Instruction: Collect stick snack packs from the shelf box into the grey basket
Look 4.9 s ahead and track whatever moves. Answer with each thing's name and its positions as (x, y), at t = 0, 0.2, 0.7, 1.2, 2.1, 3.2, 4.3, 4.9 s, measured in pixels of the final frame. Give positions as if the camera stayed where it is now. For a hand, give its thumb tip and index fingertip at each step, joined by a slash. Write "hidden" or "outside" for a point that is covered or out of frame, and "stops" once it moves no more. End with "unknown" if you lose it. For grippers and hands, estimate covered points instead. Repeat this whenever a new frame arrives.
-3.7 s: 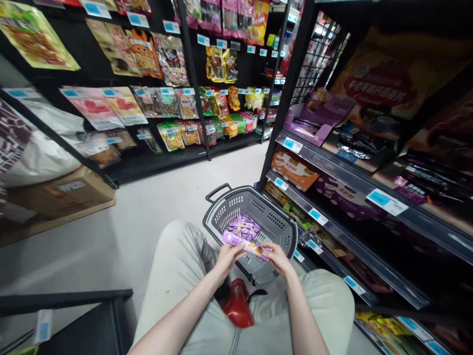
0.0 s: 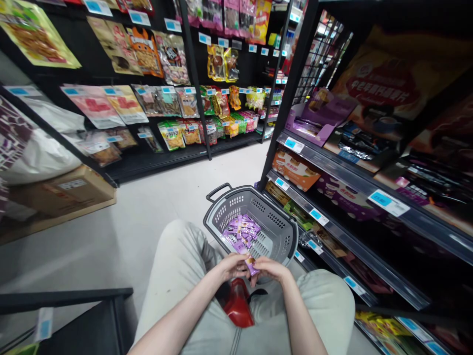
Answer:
right hand: (253, 266)/(249, 277) (253, 266)/(249, 279) (247, 275)/(246, 277) (245, 276)/(246, 274) (248, 271)/(249, 282) (244, 277)/(246, 279) stops

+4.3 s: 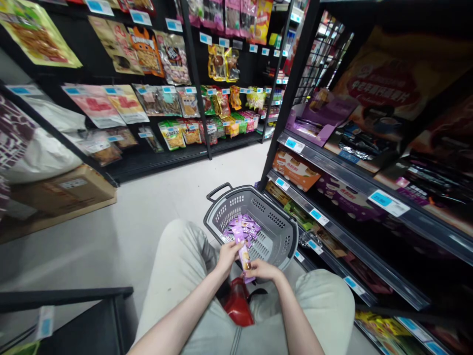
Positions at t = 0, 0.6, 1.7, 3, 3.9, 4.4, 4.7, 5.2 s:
purple stick snack pack: (244, 254) (245, 254) (245, 252) (245, 243) stops
left hand: (244, 243)/(246, 244) (250, 249)/(249, 248) (252, 255)/(249, 246) (253, 254)/(254, 257) (253, 253)/(256, 256) (252, 251)/(253, 259) (251, 249)/(255, 255) (251, 247)/(255, 253)
right hand: (244, 277)/(243, 278) (246, 274)/(245, 277) (247, 269)/(246, 274) (246, 264)/(244, 266) (247, 262)/(245, 267) (247, 261)/(244, 265) stops

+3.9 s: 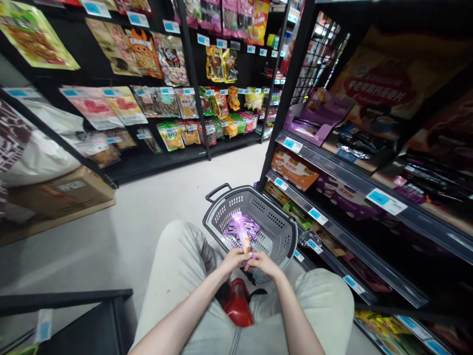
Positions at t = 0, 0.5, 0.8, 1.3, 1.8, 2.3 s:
left hand: (252, 253)/(255, 256) (251, 251)/(252, 259) (250, 249)/(254, 255) (250, 247)/(254, 253) (251, 249)/(252, 258) (243, 243)/(245, 244)

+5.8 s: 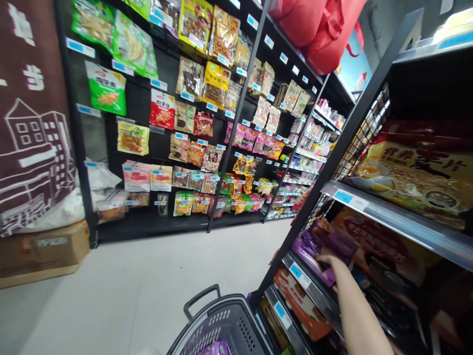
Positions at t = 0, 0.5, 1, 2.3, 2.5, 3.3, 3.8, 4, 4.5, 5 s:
bunch of purple stick snack packs: hidden (325, 241) outside outside outside outside outside outside outside outside

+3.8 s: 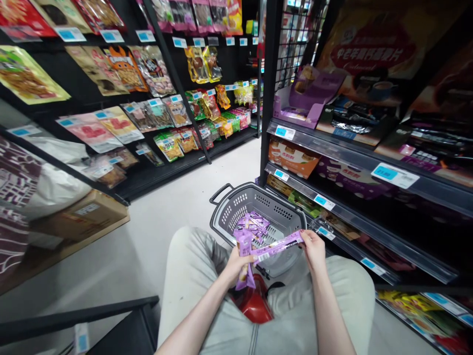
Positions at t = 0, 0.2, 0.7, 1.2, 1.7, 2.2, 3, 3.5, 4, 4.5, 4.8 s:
bunch of purple stick snack packs: (245, 259) (241, 257) (238, 255) stops
purple stick snack pack: (276, 247) (274, 244) (273, 244) (271, 242) (271, 243) (270, 243) (271, 240) (274, 243) (288, 246) (259, 222) hidden
left hand: (257, 257)/(255, 251) (251, 251)/(249, 247) (247, 245)/(245, 242) (247, 245)/(246, 238) (247, 249)/(245, 241) (247, 248)/(244, 240) (244, 241)/(244, 237) (249, 245)/(247, 242) (240, 240)/(239, 239) (242, 241)/(240, 240) (243, 244)/(240, 242)
right hand: (301, 231)/(300, 233) (297, 233)/(298, 236) (297, 241)/(297, 240) (298, 239)/(297, 236) (297, 240)/(297, 230) (296, 239)/(295, 231) (296, 240)/(294, 235) (297, 237)/(297, 240) (295, 248)/(293, 245) (282, 240)/(279, 233) (266, 251)/(265, 253)

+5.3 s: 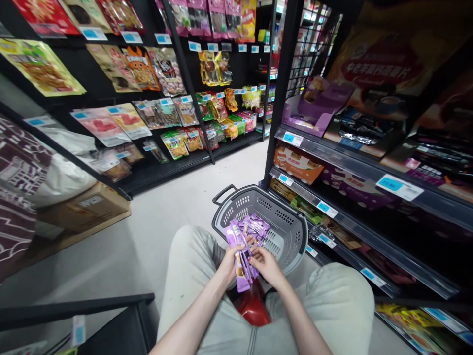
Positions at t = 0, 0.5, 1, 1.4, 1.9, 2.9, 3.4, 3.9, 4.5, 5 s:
bunch of purple stick snack packs: (239, 257) (240, 256) (234, 252) (235, 253) (236, 253) (245, 260) (243, 258) (243, 258) (236, 254) (225, 249)
purple stick snack pack: (247, 253) (254, 243) (251, 246) (253, 245) (254, 246) (254, 243) (253, 241) (253, 245) (250, 252) (251, 246)
left hand: (246, 246)/(248, 235) (245, 241)/(244, 235) (240, 238)/(239, 233) (239, 239)/(237, 236) (239, 238)/(238, 235) (253, 248)/(252, 245) (251, 246)/(250, 247) (249, 246)/(248, 245) (244, 242)/(242, 241) (229, 234)/(227, 234)
right hand: (250, 259)/(251, 258) (263, 251)/(261, 246) (262, 254)/(259, 252) (265, 251)/(263, 251) (268, 249)/(266, 250) (259, 250)/(257, 245) (257, 252)/(254, 247) (259, 248)/(257, 244) (256, 257)/(252, 256) (270, 255)/(268, 258)

